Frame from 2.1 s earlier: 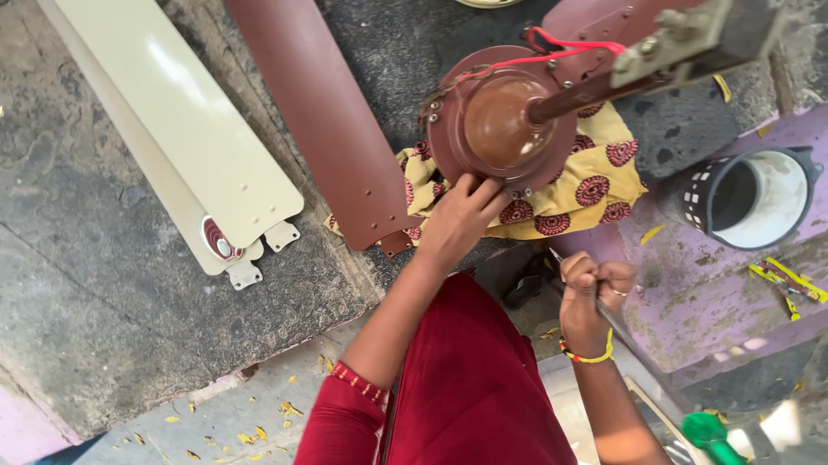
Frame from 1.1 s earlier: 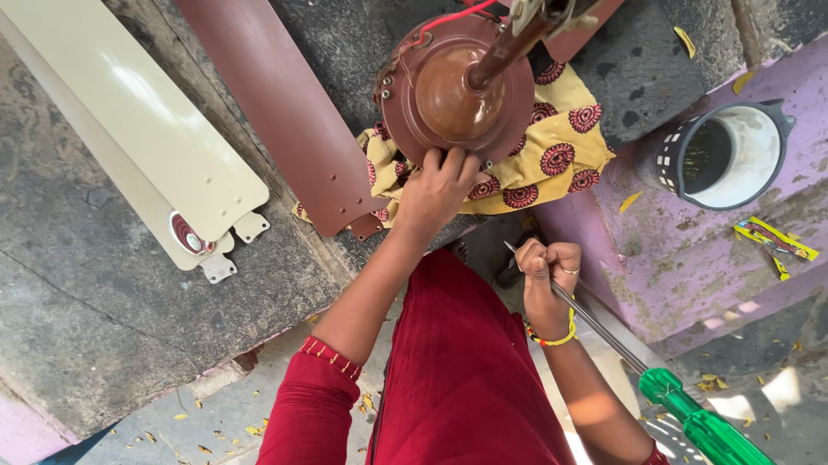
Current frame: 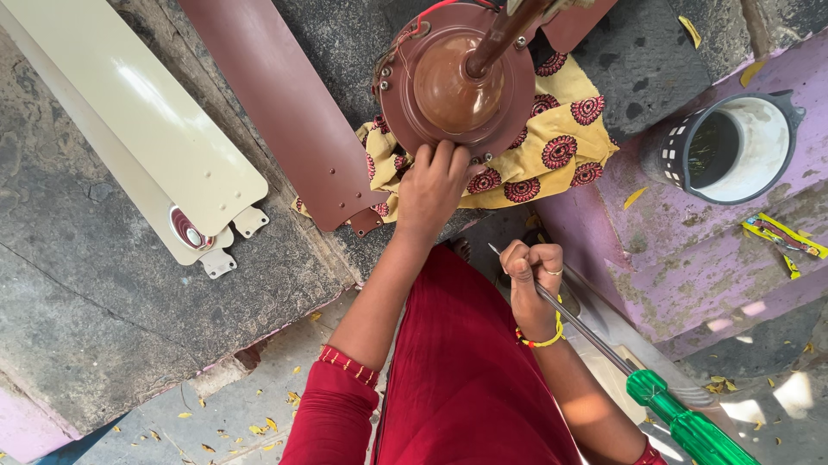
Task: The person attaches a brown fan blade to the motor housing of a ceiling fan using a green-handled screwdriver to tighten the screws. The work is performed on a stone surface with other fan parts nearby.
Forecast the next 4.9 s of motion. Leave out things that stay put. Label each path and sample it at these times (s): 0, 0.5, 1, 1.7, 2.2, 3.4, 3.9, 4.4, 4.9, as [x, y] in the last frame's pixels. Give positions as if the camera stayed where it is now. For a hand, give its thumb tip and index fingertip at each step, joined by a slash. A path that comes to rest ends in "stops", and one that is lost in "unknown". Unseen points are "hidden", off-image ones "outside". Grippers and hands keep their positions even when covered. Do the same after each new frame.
green-handled screwdriver: [611, 354] [613, 345] [620, 335] [628, 328] [631, 329] [674, 297] [734, 200] [729, 165] [738, 164]
brown ceiling fan motor with downrod and one blade: [459, 81] [461, 87] [466, 83] [467, 85] [463, 81] [469, 99] [483, 115] [484, 106] [485, 103]
left hand: [478, 168]/[461, 156] [469, 169]/[465, 158] [452, 179]/[471, 158] [462, 178]/[481, 154] [467, 152]/[464, 157] [431, 233]/[427, 222] [518, 196]/[520, 182] [522, 189]/[515, 184] [524, 183]/[509, 180]
right hand: [517, 264]/[528, 265] [525, 224]/[538, 223] [522, 228]/[533, 231] [521, 229]/[533, 234] [521, 231]/[532, 238] [548, 246]/[567, 232] [695, 182]/[636, 191] [690, 166]/[632, 179] [703, 164]/[636, 175]

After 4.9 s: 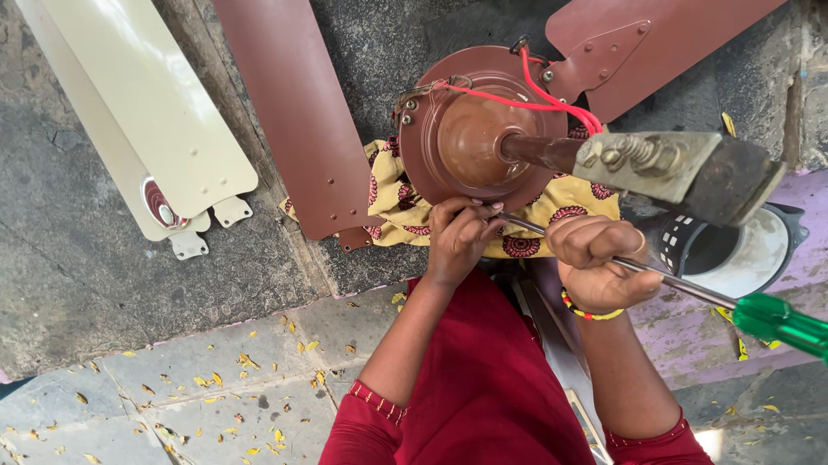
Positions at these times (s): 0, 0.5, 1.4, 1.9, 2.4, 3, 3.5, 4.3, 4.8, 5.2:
green-handled screwdriver: [701, 292] [603, 322] [594, 355] [696, 283] [622, 361] [709, 349] [709, 365] [626, 375] [532, 378] [478, 363]
brown ceiling fan motor with downrod and one blade: [484, 133] [476, 137] [482, 139] [477, 141] [480, 148] [465, 146] [465, 146] [479, 132] [485, 133] [488, 136]
left hand: [502, 222]/[487, 219] [502, 220]/[486, 214] [501, 221]/[488, 218] [498, 222]/[492, 212] [497, 242]/[491, 224] [453, 356]/[451, 343] [490, 359]/[487, 340] [498, 219]/[495, 205] [501, 215]/[502, 206] [501, 216]/[504, 206]
right hand: [669, 287]/[607, 261] [540, 271]/[544, 271] [587, 358]/[569, 337] [628, 258]/[613, 227] [588, 344]/[547, 310] [712, 340]/[655, 316] [704, 349]/[643, 321] [601, 359]/[574, 320] [499, 325]/[510, 314] [445, 314]/[476, 310]

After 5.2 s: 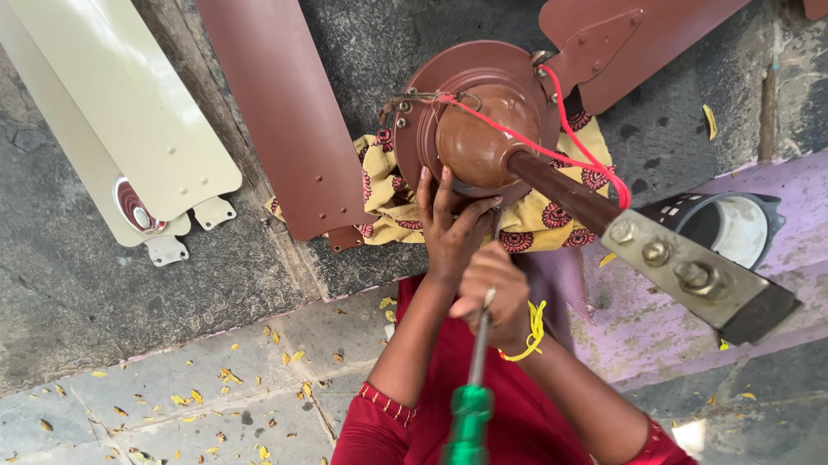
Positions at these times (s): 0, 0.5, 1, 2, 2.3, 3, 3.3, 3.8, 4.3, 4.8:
green-handled screwdriver: [479, 355] [523, 378] [502, 358] [596, 366] [627, 362] [652, 334] [644, 352] [686, 325] [683, 328] [663, 367]
right hand: [445, 308]/[474, 303] [485, 362]/[505, 330] [462, 321]/[488, 308] [539, 281]/[563, 277] [554, 282]/[573, 278] [550, 273]/[556, 276] [570, 270]/[587, 270] [575, 261]/[580, 262] [567, 280]/[596, 284] [580, 283]/[592, 294]

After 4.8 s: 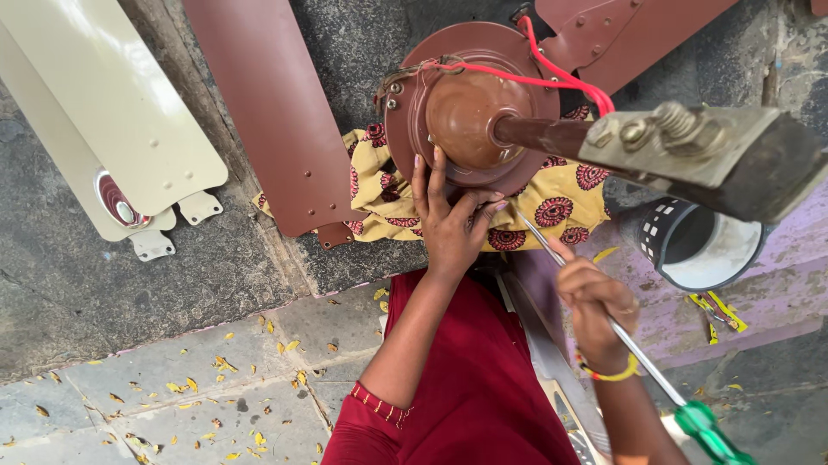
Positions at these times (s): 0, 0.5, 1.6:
green-handled screwdriver: [653, 372] [665, 310] [669, 324]
right hand: [574, 283]/[585, 295] [673, 292]/[698, 294] [802, 435]/[705, 357]

